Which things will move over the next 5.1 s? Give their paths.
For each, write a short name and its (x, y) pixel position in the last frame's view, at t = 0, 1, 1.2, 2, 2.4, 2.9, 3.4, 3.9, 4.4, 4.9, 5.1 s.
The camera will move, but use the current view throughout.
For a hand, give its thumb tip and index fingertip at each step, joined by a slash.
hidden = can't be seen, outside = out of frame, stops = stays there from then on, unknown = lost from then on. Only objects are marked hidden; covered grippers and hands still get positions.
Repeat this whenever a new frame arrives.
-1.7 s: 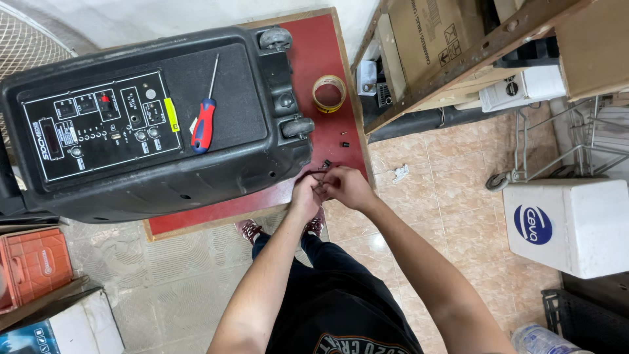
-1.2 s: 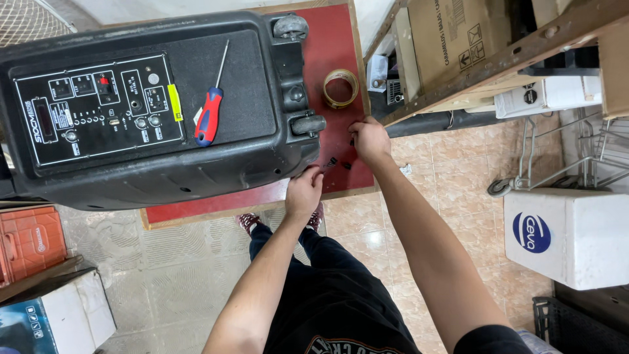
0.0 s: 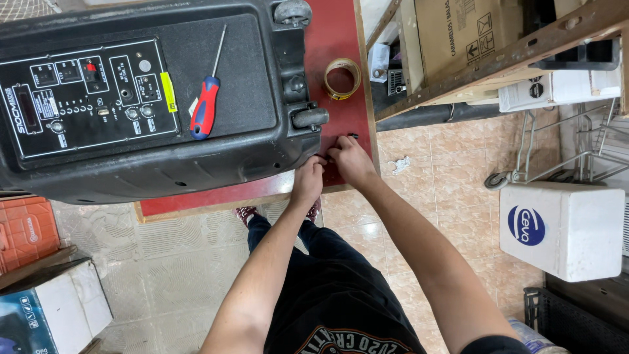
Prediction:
red and blue screwdriver: (209, 88) (209, 88) (209, 88) (209, 88) (209, 88) (209, 88) (174, 82) (167, 86) (118, 67) outside outside
bunch of small black screws: hidden hidden hidden hidden hidden (156, 31) (134, 58) stops
left hand: (318, 164)/(326, 164) (324, 163)/(327, 149) (328, 165)/(329, 163) (203, 85)/(202, 83) (177, 32)/(177, 36) (164, 43)/(185, 11) (40, 87)/(16, 59) (65, 123)/(15, 68) (56, 117)/(11, 64) stops
right hand: (331, 160)/(331, 155) (344, 147)/(347, 143) (345, 148)/(350, 144) (226, 69)/(228, 60) (188, 42)/(186, 33) (193, 54)/(162, 18) (206, 102)/(183, 74) (207, 91)/(222, 82) (230, 84)/(228, 73) (212, 87)/(201, 65) (209, 85)/(203, 79)

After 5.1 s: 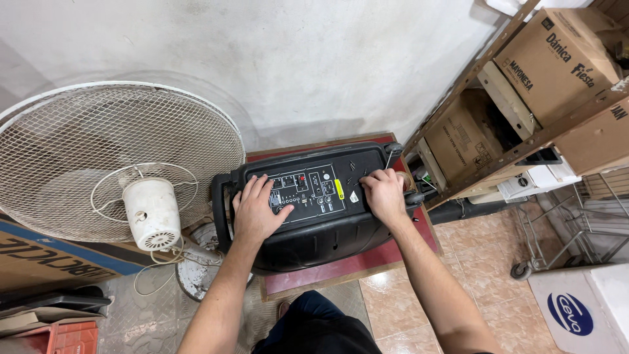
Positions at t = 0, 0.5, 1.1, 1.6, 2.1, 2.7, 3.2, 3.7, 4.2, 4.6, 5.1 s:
right hand: (364, 186)/(361, 183) (341, 164)/(337, 163) (333, 164)/(331, 163) (332, 164)/(330, 163) (357, 182)/(355, 177) (352, 206)/(346, 206) (349, 209)/(346, 208) (349, 211)/(346, 211) (364, 188)/(357, 187) (368, 176)/(367, 171) (323, 216)/(318, 218)

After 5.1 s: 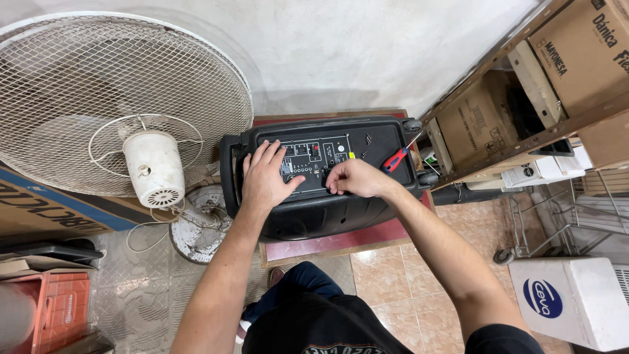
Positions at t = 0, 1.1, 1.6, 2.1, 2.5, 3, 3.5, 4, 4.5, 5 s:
right hand: (334, 187)/(329, 189) (371, 150)/(367, 145) (361, 152)/(358, 146) (326, 136)/(324, 136) (323, 136)/(320, 138) (322, 137)/(319, 138) (339, 161)/(334, 159) (318, 148)/(315, 148) (295, 141)/(293, 143) (295, 143)/(292, 144)

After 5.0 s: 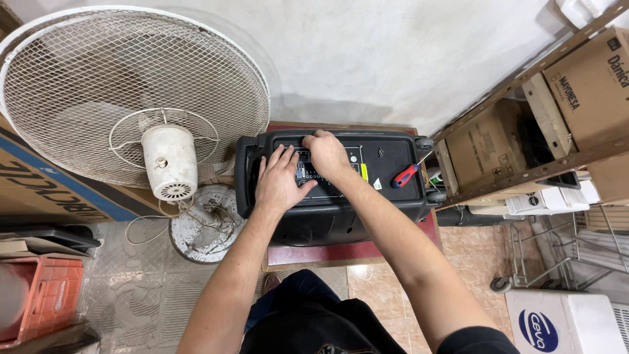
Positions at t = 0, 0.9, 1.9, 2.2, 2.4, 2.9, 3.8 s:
left hand: (313, 185)/(296, 155) (313, 187)/(297, 156) (303, 167)/(298, 154) stops
right hand: (310, 148)/(306, 149) (313, 144)/(309, 145) (382, 146)/(383, 147) (320, 191)/(319, 190) (311, 194)/(312, 194) (309, 198)/(310, 198) (380, 155)/(382, 148)

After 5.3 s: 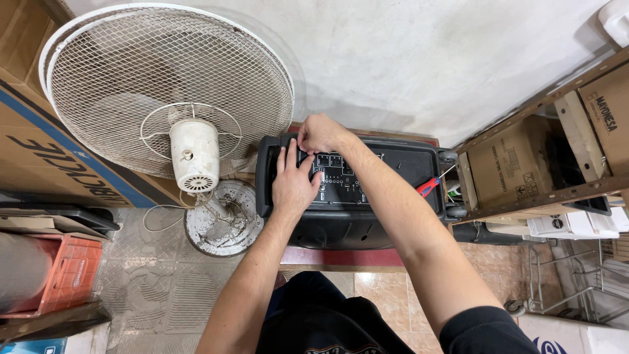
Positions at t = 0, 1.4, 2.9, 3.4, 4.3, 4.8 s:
red and blue screwdriver: (433, 183) (433, 183) (433, 183) (433, 183) (440, 186) (459, 168)
left hand: (319, 175)/(312, 158) (318, 176)/(312, 160) (299, 158)/(304, 152) (300, 159)/(305, 153) (360, 168)/(352, 150) (432, 171)/(427, 141)
right hand: (301, 150)/(297, 148) (317, 152)/(315, 149) (300, 199)/(300, 203) (298, 201)/(296, 200) (431, 189)/(424, 176) (421, 167)/(421, 150)

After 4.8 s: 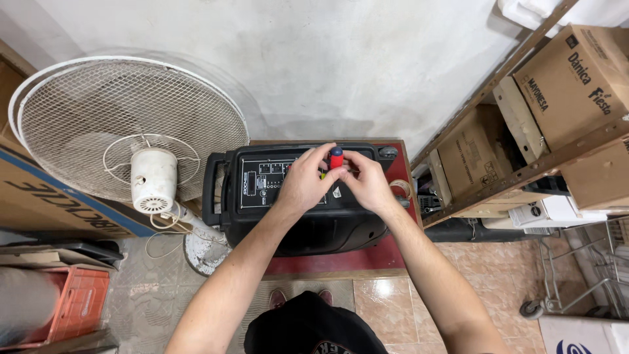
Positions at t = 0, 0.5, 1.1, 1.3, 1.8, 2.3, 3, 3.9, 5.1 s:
red and blue screwdriver: (335, 164) (329, 167) (326, 177) (326, 178) (325, 179) (329, 183) (334, 190) (336, 198) (332, 188)
left hand: (343, 171)/(334, 144) (339, 165)/(330, 150) (331, 176)/(324, 162) (330, 178)/(322, 165) (331, 178)/(324, 164) (328, 184)/(336, 167) (339, 192)/(349, 179) (344, 183)/(344, 194) (322, 214)/(319, 194)
right hand: (336, 169)/(335, 153) (325, 188)/(323, 183) (322, 195)/(320, 190) (321, 196)/(320, 192) (321, 198)/(320, 195) (321, 202)/(321, 199) (326, 205)/(326, 201) (325, 206)/(328, 207) (333, 194)/(331, 187)

